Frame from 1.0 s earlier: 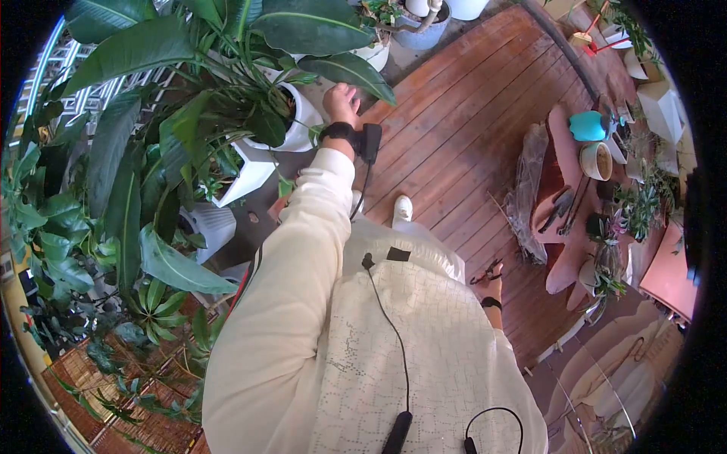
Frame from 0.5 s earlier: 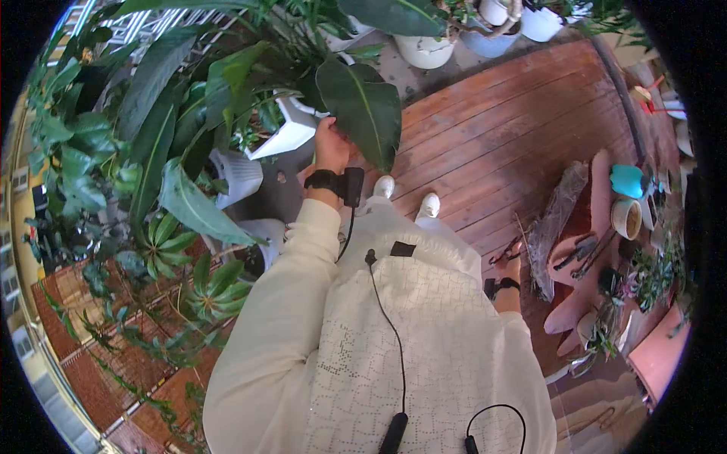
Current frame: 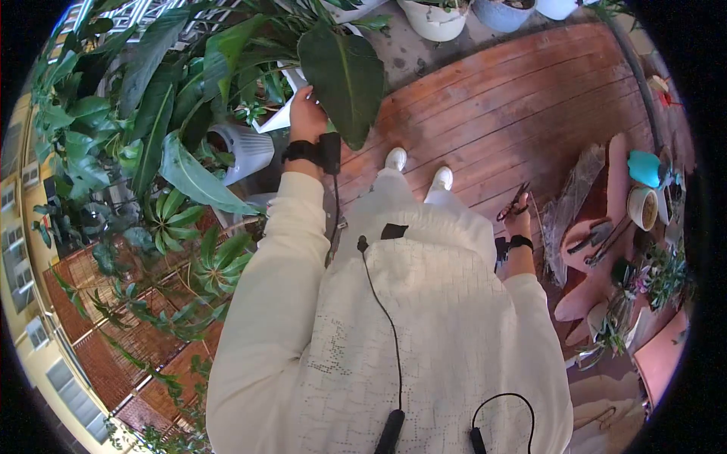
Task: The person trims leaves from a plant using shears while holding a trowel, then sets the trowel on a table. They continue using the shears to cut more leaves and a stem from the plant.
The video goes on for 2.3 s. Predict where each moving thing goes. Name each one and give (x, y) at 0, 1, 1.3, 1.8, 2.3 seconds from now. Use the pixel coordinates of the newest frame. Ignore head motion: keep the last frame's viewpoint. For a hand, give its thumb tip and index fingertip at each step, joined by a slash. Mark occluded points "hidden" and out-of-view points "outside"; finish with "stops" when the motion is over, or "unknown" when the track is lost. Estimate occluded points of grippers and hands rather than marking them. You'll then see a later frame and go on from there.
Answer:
pruning shears: (513, 203) (515, 209) (516, 214) (513, 230) (514, 244)
left hand: (301, 88)/(314, 87) (336, 66)/(344, 61) (350, 50)/(347, 48) (405, 0)/outside outside
right hand: (527, 193)/(517, 207) (527, 196)/(515, 204) (530, 201)/(518, 209) (530, 220)/(515, 227) (531, 240)/(515, 243)

